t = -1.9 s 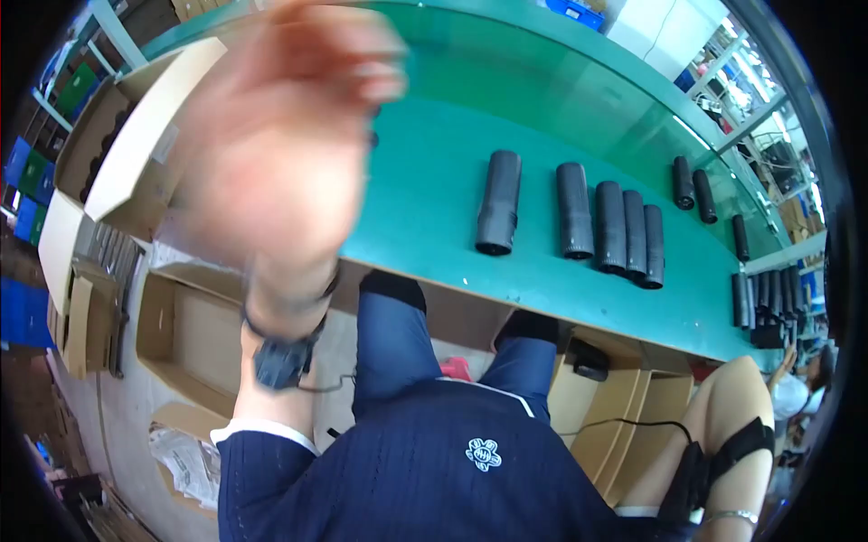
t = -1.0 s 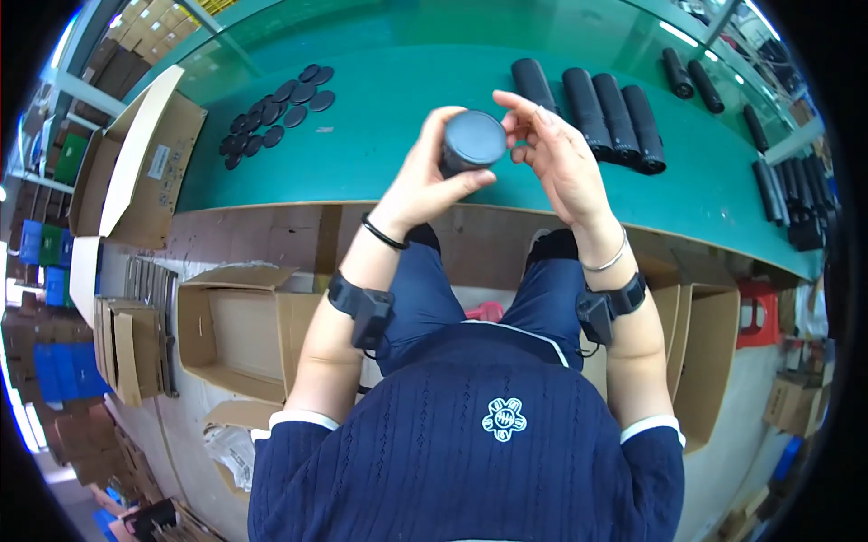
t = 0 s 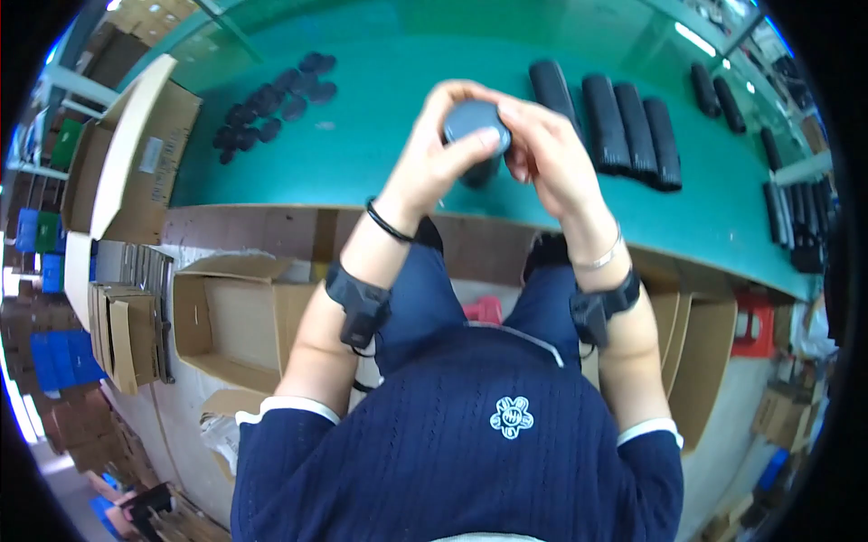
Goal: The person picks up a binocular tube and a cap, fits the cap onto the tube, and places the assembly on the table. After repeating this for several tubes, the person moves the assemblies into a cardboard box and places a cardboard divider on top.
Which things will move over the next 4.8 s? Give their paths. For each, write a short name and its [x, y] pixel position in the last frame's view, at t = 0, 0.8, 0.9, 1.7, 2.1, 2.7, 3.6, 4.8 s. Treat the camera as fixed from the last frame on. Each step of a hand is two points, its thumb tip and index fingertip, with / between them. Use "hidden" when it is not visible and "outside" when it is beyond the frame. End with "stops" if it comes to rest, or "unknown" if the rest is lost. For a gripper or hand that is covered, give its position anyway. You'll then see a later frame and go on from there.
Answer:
black binocular tube: [476, 138] [499, 157] [504, 157] [450, 137] [461, 139] [475, 144] [683, 126] [691, 51]
black binocular tube: [552, 91] [552, 91] [552, 91] [552, 91] [552, 91] [552, 91] [552, 91] [543, 139]
left hand: [498, 139]/[482, 93] [524, 157]/[494, 104] [528, 157]/[496, 101] [446, 136]/[445, 92] [473, 155]/[470, 106] [494, 174]/[474, 103] [546, 79]/[515, 72] [563, 178]/[557, 106]
right hand: [508, 111]/[484, 98] [519, 129]/[502, 123] [521, 132]/[504, 125] [470, 176]/[479, 121] [487, 141]/[469, 108] [476, 195]/[489, 121] [641, 171]/[685, 129] [579, 132]/[578, 123]

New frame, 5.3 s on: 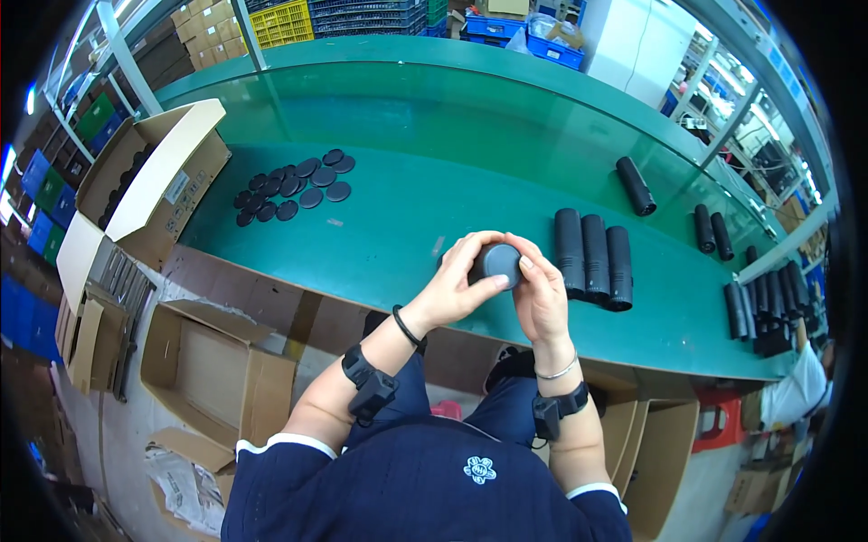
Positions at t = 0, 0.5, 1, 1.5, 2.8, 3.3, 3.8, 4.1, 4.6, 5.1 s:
black binocular tube: [494, 266] [465, 256] [543, 162] [589, 158] [615, 159] stops
black binocular tube: [570, 252] [570, 252] [570, 252] [574, 248] [517, 275] [476, 237] [494, 238] [502, 250] [501, 254] [509, 255]
left hand: [506, 285]/[500, 239] [436, 225]/[468, 214] [448, 196]/[461, 185] [578, 235]/[549, 194] [490, 265]/[515, 240] [472, 215]/[494, 207] [503, 255]/[512, 222] [515, 289]/[513, 230] stops
right hand: [520, 263]/[510, 238] [486, 290]/[492, 245] [543, 207]/[565, 169] [589, 179]/[596, 168] [535, 289]/[539, 252] [498, 270]/[509, 238] [515, 247]/[511, 217] [523, 265]/[516, 233] [507, 279]/[517, 231] [520, 272]/[519, 237]

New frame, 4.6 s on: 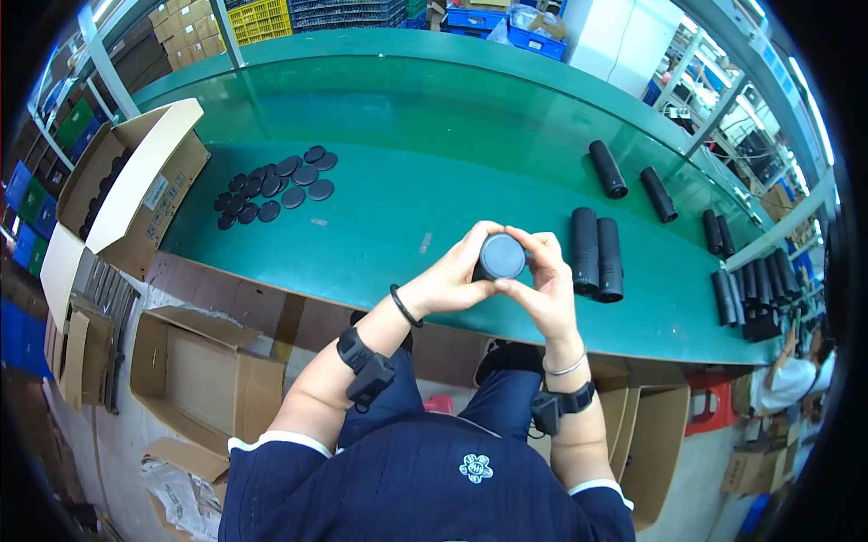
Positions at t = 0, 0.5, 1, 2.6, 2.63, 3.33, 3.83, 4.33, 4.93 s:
black binocular tube: [499, 257] [502, 258] [524, 151] [573, 146] stops
black binocular tube: [585, 251] [585, 251] [585, 251] [478, 286] [478, 287] [463, 237] [516, 131] [543, 138] [543, 138]
black binocular tube: [609, 259] [609, 259] [609, 259] [609, 259] [609, 259] [609, 259] [609, 259] [529, 243] [486, 290]
left hand: [508, 285]/[505, 229] [511, 284]/[508, 230] [450, 272]/[446, 244] [490, 317]/[489, 251] [490, 316]/[487, 252] [410, 204]/[428, 194] [432, 270]/[434, 261] [503, 258]/[491, 225] [488, 323]/[495, 263]
right hand: [500, 278]/[509, 229] [514, 271]/[511, 235] [525, 179]/[547, 159] [508, 291]/[493, 262] [505, 293]/[492, 263] [482, 287]/[501, 227] [512, 165]/[529, 136] [529, 285]/[564, 231] [509, 293]/[500, 260]

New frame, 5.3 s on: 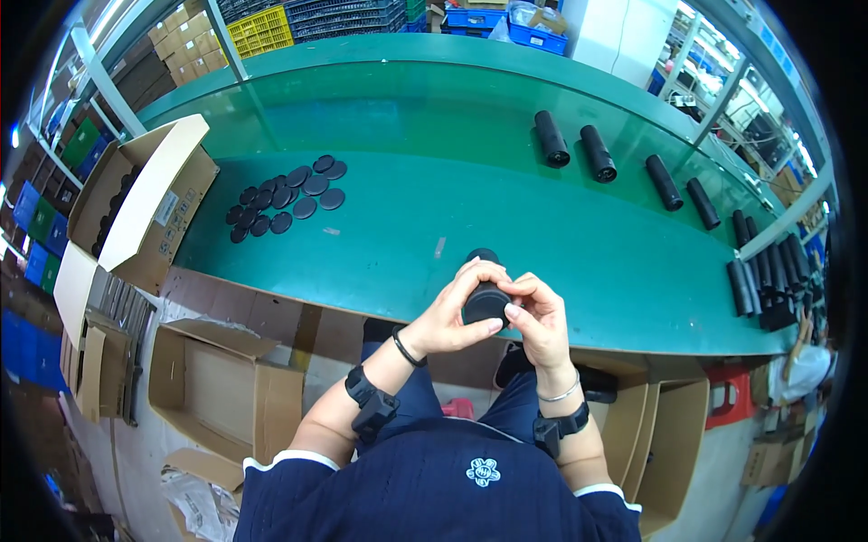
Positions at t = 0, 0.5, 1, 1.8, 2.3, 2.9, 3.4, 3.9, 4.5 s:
black binocular tube: [484, 295] [516, 257] [530, 248] [530, 269] [530, 278] [540, 279] [543, 284] [557, 277] [569, 257]
left hand: [500, 326]/[502, 274] [525, 281]/[528, 222] [533, 273]/[530, 219] [531, 303]/[536, 236] [532, 307]/[529, 247] [533, 298]/[542, 245] [542, 304]/[545, 246] [550, 294]/[553, 239] [562, 274]/[561, 229]
right hand: [506, 309]/[501, 283] [533, 275]/[539, 260] [522, 269]/[544, 216] [541, 288]/[549, 241] [540, 298]/[544, 249] [527, 301]/[553, 250] [527, 299]/[553, 248] [545, 295]/[565, 246] [552, 272]/[573, 229]

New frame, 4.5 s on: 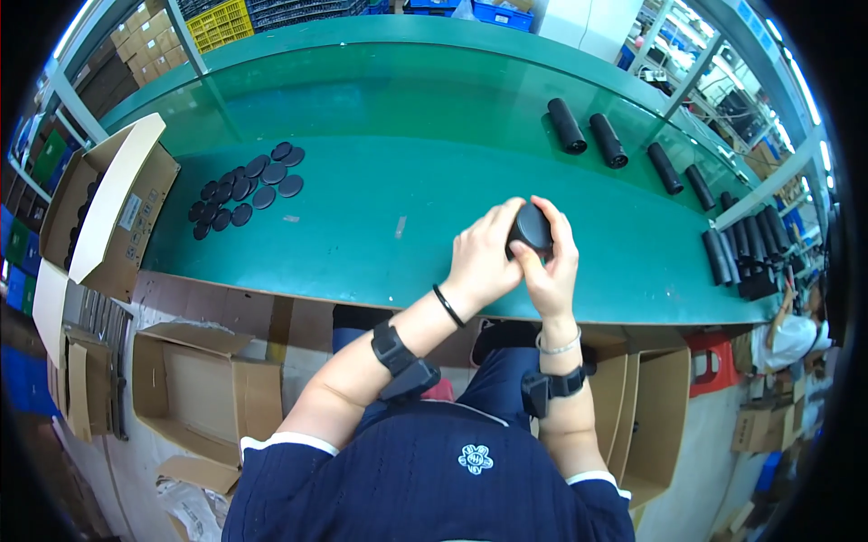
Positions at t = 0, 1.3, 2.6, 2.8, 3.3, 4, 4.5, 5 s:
black binocular tube: [530, 230] [546, 233] [475, 233] [467, 232] [460, 242] [466, 233] [522, 111] [533, 113]
left hand: [525, 248]/[520, 202] [542, 258]/[538, 208] [469, 248]/[470, 202] [464, 248]/[468, 201] [472, 272]/[457, 205] [477, 251]/[456, 183] [452, 297]/[457, 269] [456, 304]/[470, 282]
right hand: [513, 246]/[533, 201] [534, 259]/[545, 202] [497, 235]/[490, 205] [488, 237]/[482, 203] [463, 275]/[473, 208] [470, 279]/[488, 209] [517, 123]/[536, 108] [675, 366]/[675, 355]

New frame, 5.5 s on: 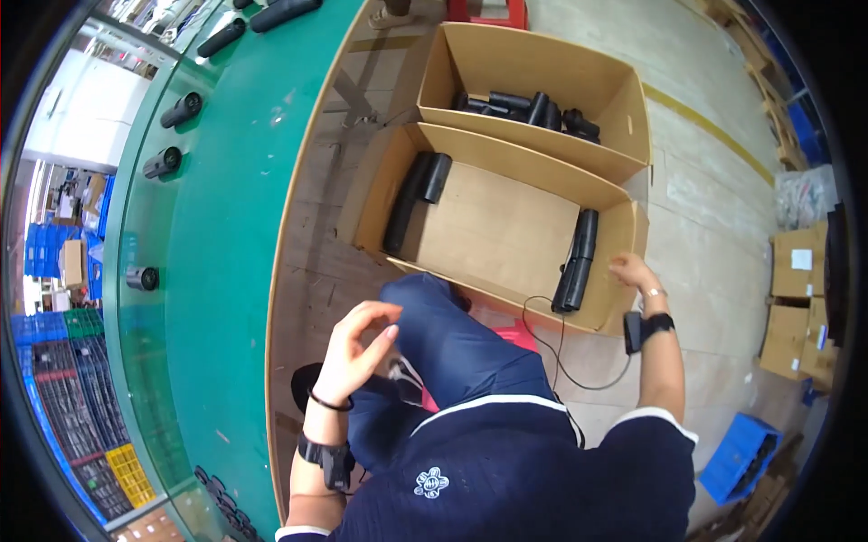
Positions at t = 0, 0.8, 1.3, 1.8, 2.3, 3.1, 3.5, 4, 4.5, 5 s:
bunch of black binocular tubes: [418, 194] [418, 194] [437, 189] [440, 182] [459, 189] [479, 192] [472, 134] [177, 316] [190, 328] [202, 322]
left hand: [395, 329]/[398, 315] [407, 230]/[391, 225] [427, 229]/[407, 230] [442, 180]/[424, 179] [448, 178]/[421, 178] [469, 193]/[462, 179] [456, 157]/[420, 120] [142, 353]/[162, 327] [175, 388]/[188, 383] [176, 380]/[177, 384]
right hand: [609, 264]/[611, 262] [565, 298]/[582, 296] [456, 198]/[468, 197] [591, 252]/[604, 252] [484, 202]/[493, 200] [502, 210]/[497, 206] [529, 157]/[487, 132] [146, 306]/[157, 311] [155, 309]/[170, 303] [175, 286]/[177, 244]

